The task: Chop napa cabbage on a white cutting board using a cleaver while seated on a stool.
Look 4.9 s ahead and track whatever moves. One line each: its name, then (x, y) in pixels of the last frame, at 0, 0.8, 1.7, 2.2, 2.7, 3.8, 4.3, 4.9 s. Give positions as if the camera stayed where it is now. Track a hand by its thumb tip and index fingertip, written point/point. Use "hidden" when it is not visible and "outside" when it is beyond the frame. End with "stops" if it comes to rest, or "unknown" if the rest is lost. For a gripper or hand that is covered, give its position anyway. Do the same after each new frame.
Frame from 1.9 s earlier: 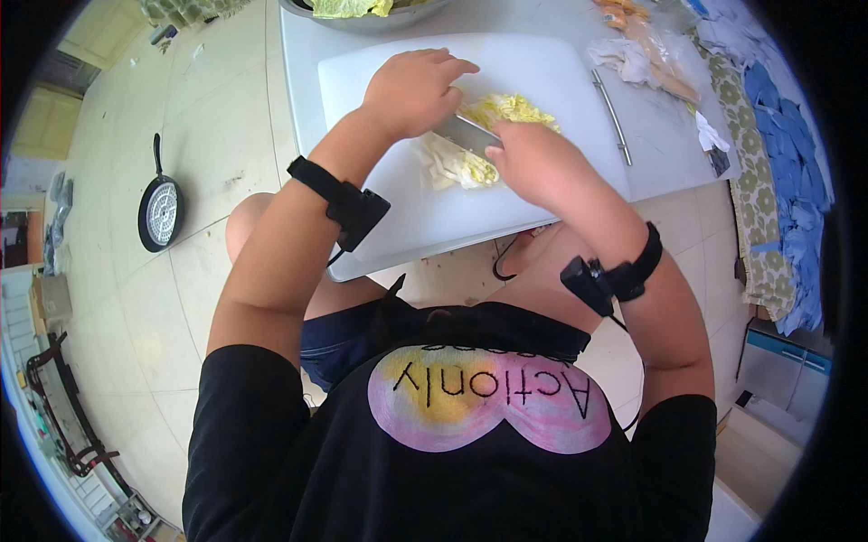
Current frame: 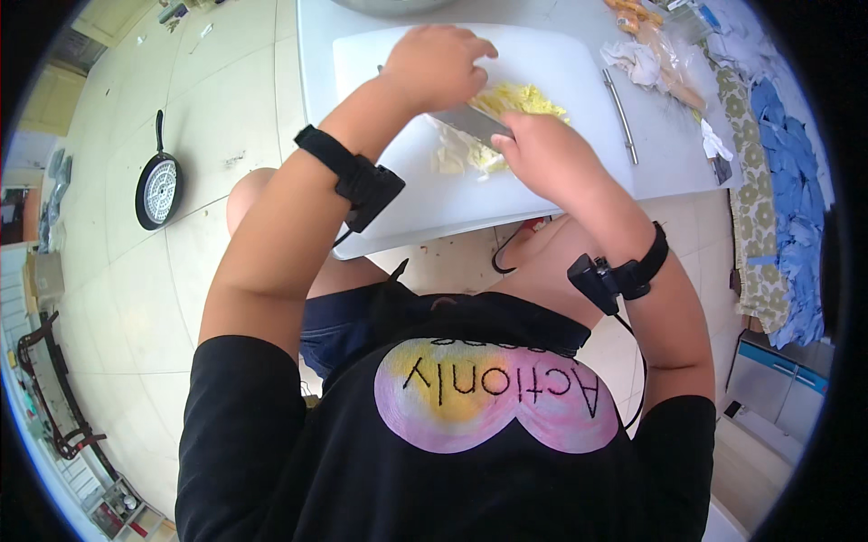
steel cleaver with black handle: (468, 121) (430, 146) (445, 156) (421, 80) (479, 86) (516, 114) (527, 151) (576, 56)
pile of shredded cabbage: (519, 106) (498, 109) (520, 83) (520, 83) (520, 83) (533, 90) (537, 96) (537, 96)
left hand: (470, 65)/(487, 51) (364, 119)/(343, 93) (367, 115)/(334, 87) (378, 115)/(352, 90) (381, 114)/(356, 90) (387, 116)/(359, 90) (388, 102)/(364, 68) outside
right hand: (498, 132)/(514, 131) (481, 179)/(497, 182) (493, 196)/(504, 193) (449, 113)/(457, 123) (509, 124)/(513, 134) (564, 144)/(574, 144) (577, 175)/(589, 175) (584, 108)/(580, 113)

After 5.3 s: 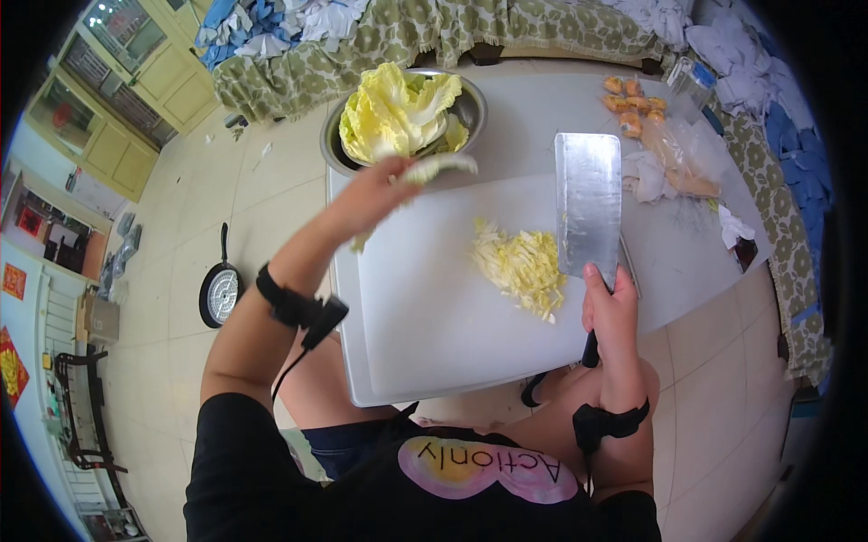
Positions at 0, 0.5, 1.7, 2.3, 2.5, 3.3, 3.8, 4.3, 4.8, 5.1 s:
steel cleaver with black handle: (589, 206) (570, 211) (561, 216) (562, 211) (552, 210) (561, 210) (554, 214) (559, 211) (508, 261) (506, 276)
large pale green cabbage leaf: (423, 172) (407, 295) (407, 295) (407, 295) (407, 295) (407, 295) (407, 295) (411, 295) (427, 260) (436, 278)
small yellow cabbage leaf: (404, 115) (404, 107) (416, 263) (416, 263) (416, 263) (416, 263) (416, 263) (433, 259) (427, 270) hidden
left hand: (418, 184)/(415, 168) (427, 121)/(427, 119) (475, 209)/(466, 183) (356, 124)/(343, 110) (369, 129)/(361, 120) (340, 104)/(336, 89) (385, 121)/(388, 113) (440, 245)/(430, 209) (412, 250)/(423, 232) (431, 290)/(443, 279)
right hand: (589, 262)/(587, 273) (576, 264)/(572, 267) (569, 271)/(568, 278) (570, 265)/(568, 272) (561, 264)/(561, 267) (568, 265)/(567, 269) (563, 267)/(562, 271) (569, 267)/(567, 271) (542, 303)/(546, 308) (541, 304)/(556, 307)

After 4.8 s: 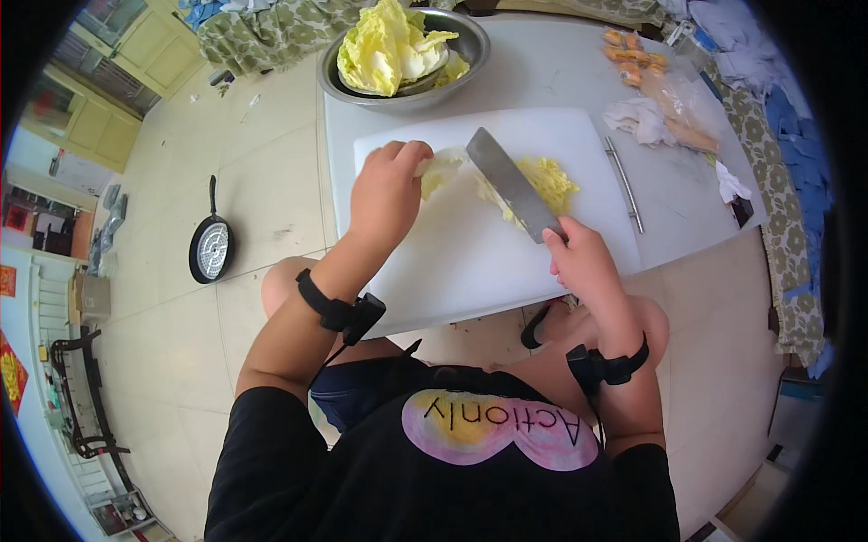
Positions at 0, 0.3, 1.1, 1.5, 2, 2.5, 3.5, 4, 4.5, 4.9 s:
steel cleaver with black handle: (513, 186) (511, 202) (517, 193) (498, 184) (466, 190) (475, 178) (510, 160) (513, 162) (511, 162) (506, 144)
large pale green cabbage leaf: (431, 179) (437, 199) (424, 235) (411, 233) (411, 233) (411, 233) (386, 191) (407, 232) (410, 237) (403, 195)
small yellow cabbage leaf: (433, 187) hidden hidden hidden hidden hidden (450, 239) stops
left hand: (415, 172)/(426, 153) (435, 211)/(448, 197) (455, 234)/(452, 206) (461, 243)/(463, 233) (462, 242)/(467, 231) (457, 227)/(462, 210) (373, 157)/(361, 140) (429, 196)/(429, 185) (428, 194)/(430, 180) (383, 153)/(385, 153)
right hand: (548, 228)/(551, 235) (547, 230)/(562, 234) (549, 225)/(561, 221) (526, 208)/(543, 218) (507, 212)/(530, 221) (512, 203)/(529, 209) (525, 196)/(537, 212) (527, 199)/(536, 212) (525, 200)/(535, 215) (522, 187)/(531, 202)

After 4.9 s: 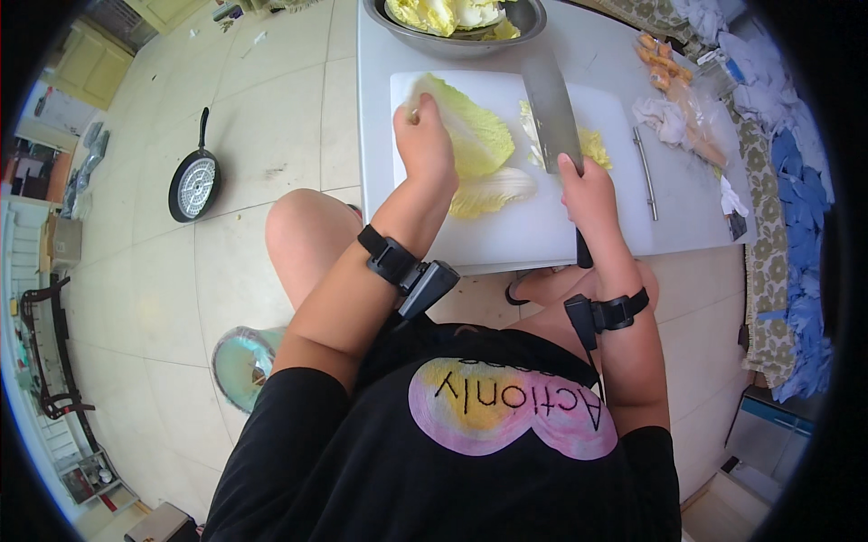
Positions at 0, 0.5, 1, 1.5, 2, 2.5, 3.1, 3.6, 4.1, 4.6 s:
steel cleaver with black handle: (551, 111) (515, 95) (479, 99) (446, 98) (464, 94) (517, 66) (604, 156) (544, 162) (542, 128) (505, 150)
large pale green cabbage leaf: (467, 130) (460, 136) (446, 124) (450, 117) (456, 126) (456, 126) (511, 117) (514, 185) (510, 163) (508, 184)
small yellow cabbage leaf: (488, 192) (488, 192) (488, 192) (488, 192) (488, 192) (488, 192) (488, 192) (488, 192) (469, 157) (468, 185)
left hand: (430, 91)/(427, 93) (427, 88)/(385, 90) (412, 120)/(409, 121) (407, 125)/(395, 122) (192, 317)/(181, 317) (321, 175)/(304, 140) (481, 116)/(492, 100) (491, 197)/(501, 171) (486, 160)/(502, 149) (496, 198)/(499, 177)
right hand: (561, 154)/(563, 171) (537, 137)/(541, 156) (508, 123)/(517, 143) (474, 131)/(486, 140) (485, 122)/(500, 127) (538, 107)/(551, 125) (610, 204)/(604, 220) (564, 211)/(571, 224) (566, 176)/(573, 187) (545, 191)/(550, 194)

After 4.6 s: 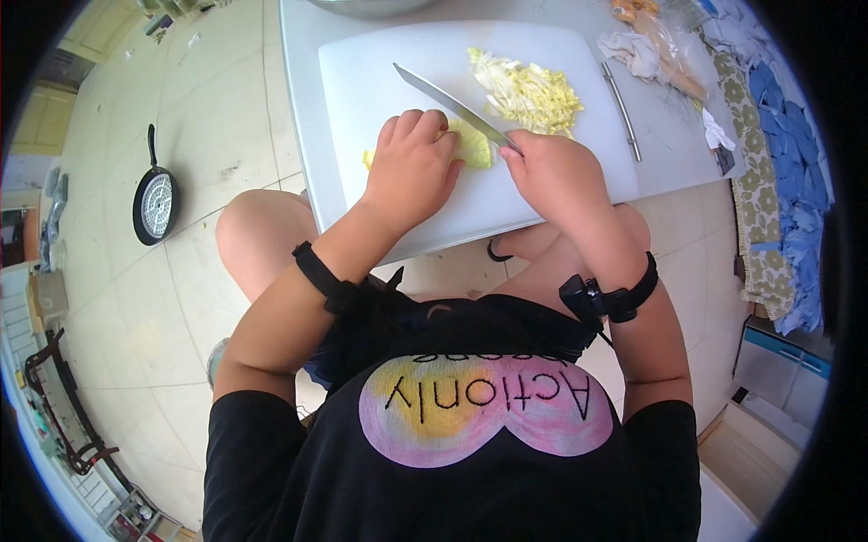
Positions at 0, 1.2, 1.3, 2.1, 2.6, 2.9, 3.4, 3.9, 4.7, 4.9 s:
steel cleaver with black handle: (456, 106) (466, 97) (463, 93) (462, 99) (459, 104) (445, 87) (443, 93) (441, 99) (433, 95) (446, 109)
left hand: (454, 160)/(453, 137) (453, 148)/(445, 129) (454, 151)/(446, 130) (455, 152)/(444, 132) (447, 155)/(444, 139) (452, 154)/(447, 143) (449, 153)/(441, 140) (444, 160)/(440, 147) (435, 158)/(429, 151) (431, 159)/(426, 154)
right hand: (508, 146)/(515, 147) (506, 136)/(518, 133) (501, 138)/(514, 134) (504, 133)/(518, 128) (503, 136)/(518, 129) (487, 125)/(503, 120) unknown

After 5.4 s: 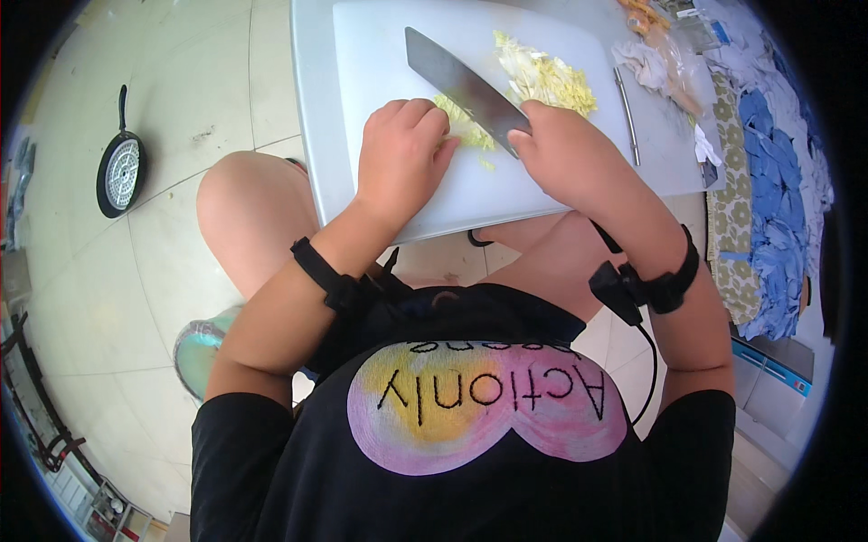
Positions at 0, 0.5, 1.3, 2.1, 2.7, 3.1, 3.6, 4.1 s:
steel cleaver with black handle: (465, 88) (457, 85) (448, 85) (516, 81) (469, 66) (456, 66) (456, 64) (463, 71)
left hand: (449, 139)/(440, 132) (442, 140)/(444, 131) (439, 136)/(436, 128) (461, 126)/(466, 115) (467, 122)/(467, 120) (469, 119)/(471, 116) (469, 116)/(470, 112) (467, 113)/(463, 110)
right hand: (509, 128)/(523, 121) (499, 131)/(514, 127) (498, 123)/(515, 119) (546, 126)/(556, 128) (513, 110)/(522, 109) (507, 115)/(516, 115) stops

